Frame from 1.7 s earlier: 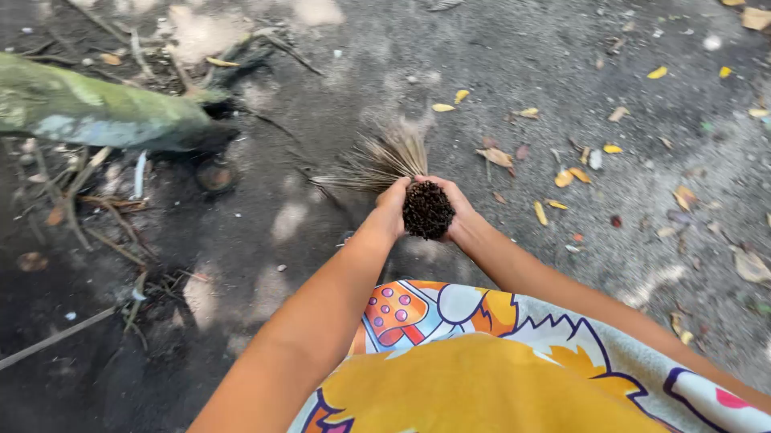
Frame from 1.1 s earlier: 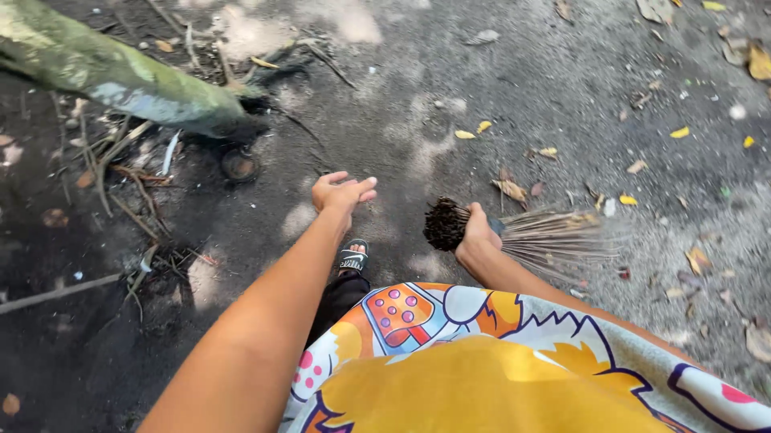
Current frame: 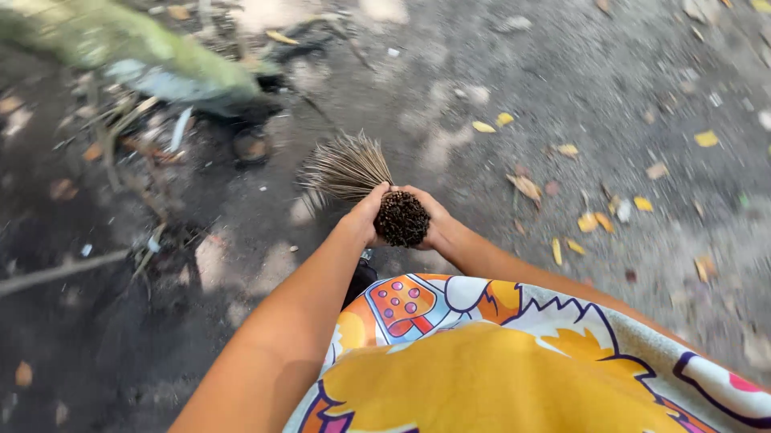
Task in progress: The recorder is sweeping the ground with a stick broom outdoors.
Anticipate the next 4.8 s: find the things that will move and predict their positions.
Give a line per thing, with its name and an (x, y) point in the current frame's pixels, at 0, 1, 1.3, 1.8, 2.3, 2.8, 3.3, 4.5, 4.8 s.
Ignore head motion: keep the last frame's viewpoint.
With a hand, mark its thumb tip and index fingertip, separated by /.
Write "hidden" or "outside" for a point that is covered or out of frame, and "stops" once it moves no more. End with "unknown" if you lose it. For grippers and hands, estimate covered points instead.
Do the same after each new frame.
stick broom: (373, 190) (400, 107) (358, 65) outside outside outside outside outside outside
left hand: (383, 182)/(406, 198) (398, 138)/(407, 145) (357, 75)/(376, 99) outside outside outside outside outside outside
right hand: (396, 186)/(388, 193) (411, 142)/(386, 153) (367, 83)/(357, 108) outside/(375, 19) outside outside outside outside outside

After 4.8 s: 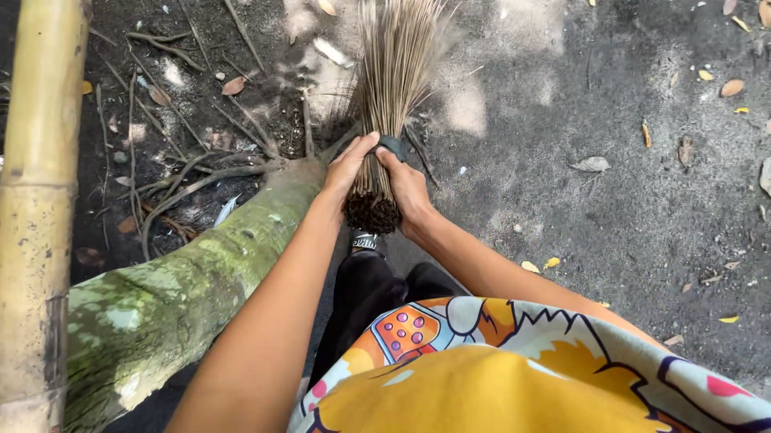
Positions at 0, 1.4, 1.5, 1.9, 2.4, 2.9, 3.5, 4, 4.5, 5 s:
stick broom: (383, 120) (344, 95) (309, 98) (323, 68) (384, 17) (421, 67) (517, 31) (531, 20) (621, 38) outside
left hand: (369, 136)/(371, 140) (376, 106)/(342, 119) (339, 103)/(318, 115) (338, 60)/(352, 77) (386, 46)/(362, 60) (436, 88)/(428, 105) (522, 65)/(474, 57) (536, 47)/(518, 66) (607, 65)/(567, 60) outside
right hand: (382, 151)/(372, 163) (391, 116)/(376, 140) (353, 115)/(347, 141) (348, 66)/(338, 84) (392, 47)/(388, 53) (439, 86)/(425, 93) (537, 51)/(515, 63) (551, 34)/(529, 43) (626, 49)/(605, 80) outside

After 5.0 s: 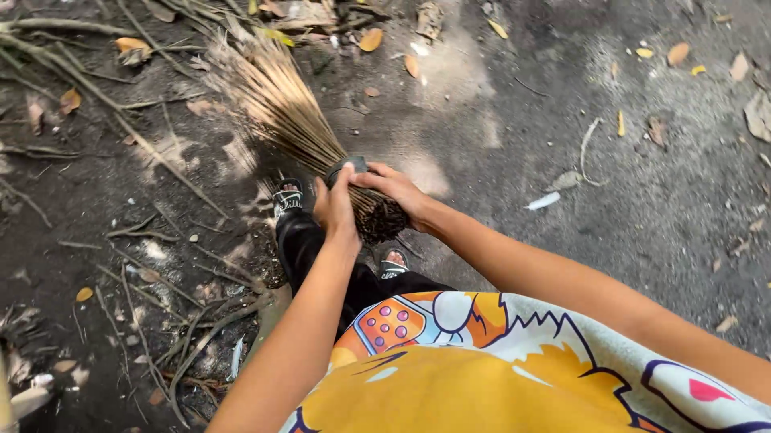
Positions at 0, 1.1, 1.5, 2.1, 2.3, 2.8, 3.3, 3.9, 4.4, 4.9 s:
stick broom: (316, 142) (91, 18) (44, 13) outside outside outside (22, 85) outside outside outside
left hand: (347, 167)/(324, 172) (122, 27)/(138, 43) (37, 15)/(80, 45) outside outside/(41, 83) outside (33, 55)/(91, 78) outside outside outside
right hand: (356, 177)/(349, 170) (120, 30)/(114, 36) (31, 17)/(27, 30) outside (27, 67)/(37, 86) outside (21, 41)/(62, 74) outside outside outside

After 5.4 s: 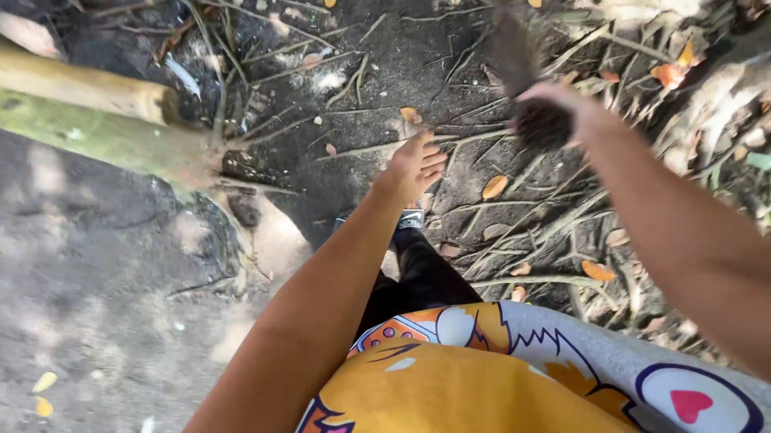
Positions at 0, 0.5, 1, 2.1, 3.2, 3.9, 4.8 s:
stick broom: (530, 90) (517, 119) (411, 150) (334, 266) (251, 370) (256, 374) (358, 284)
left hand: (432, 133)/(441, 148) (541, 124)/(569, 142) (403, 159)/(419, 152) (341, 258)/(370, 239) (282, 355)/(305, 321) (279, 363)/(313, 324) (362, 283)/(385, 244)
right hand: (520, 99)/(517, 116) (573, 169)/(558, 149) (412, 177)/(412, 179) (374, 275)/(353, 244) (321, 384)/(286, 336) (333, 401)/(289, 351) (406, 301)/(367, 268)

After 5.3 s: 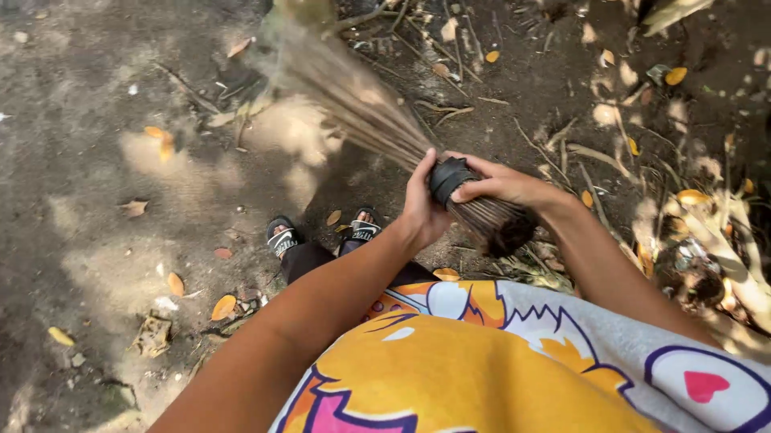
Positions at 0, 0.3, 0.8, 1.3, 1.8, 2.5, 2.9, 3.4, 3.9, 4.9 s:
stick broom: (404, 142) (439, 150) (342, 177) (266, 171) (50, 158) outside outside (140, 249) (113, 218) (79, 155)
left hand: (426, 149)/(459, 160) (442, 137)/(468, 164) (364, 172)/(390, 189) (271, 152)/(302, 162) (101, 150)/(150, 166) outside/(55, 64) outside (87, 221)/(145, 206) (94, 203)/(129, 187) (71, 159)/(109, 148)
right hand: (459, 194)/(445, 159) (440, 162)/(441, 169) (410, 193)/(392, 181) (258, 179)/(268, 194) (106, 163)/(123, 147) outside/(19, 60) outside (86, 196)/(116, 196) (66, 182)/(97, 183) (29, 128)/(57, 130)

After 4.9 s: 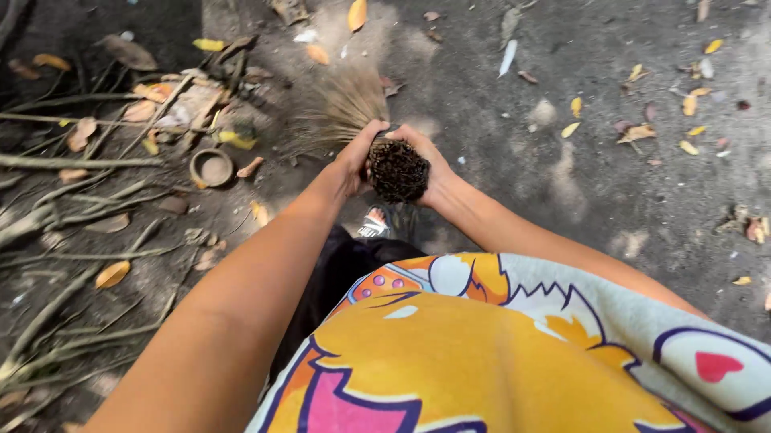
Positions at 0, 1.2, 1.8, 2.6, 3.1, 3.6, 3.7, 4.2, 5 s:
stick broom: (371, 135) (86, 326) (11, 395) (7, 408) (112, 387) (157, 346) (206, 314) (306, 251) (324, 214)
left hand: (384, 120)/(376, 148) (88, 307)/(120, 300) (31, 364)/(66, 357) (13, 395)/(45, 385) (100, 396)/(128, 390) (177, 312)/(196, 319) (222, 280)/(238, 290) (296, 245)/(314, 248) (331, 192)/(346, 204)
right hand: (393, 135)/(380, 148) (96, 321)/(102, 342) (36, 368)/(50, 392) (37, 383)/(42, 416) (116, 385)/(109, 420) (185, 321)/(190, 347) (224, 291)/(223, 312) (300, 241)/(274, 275) (336, 197)/(326, 215)

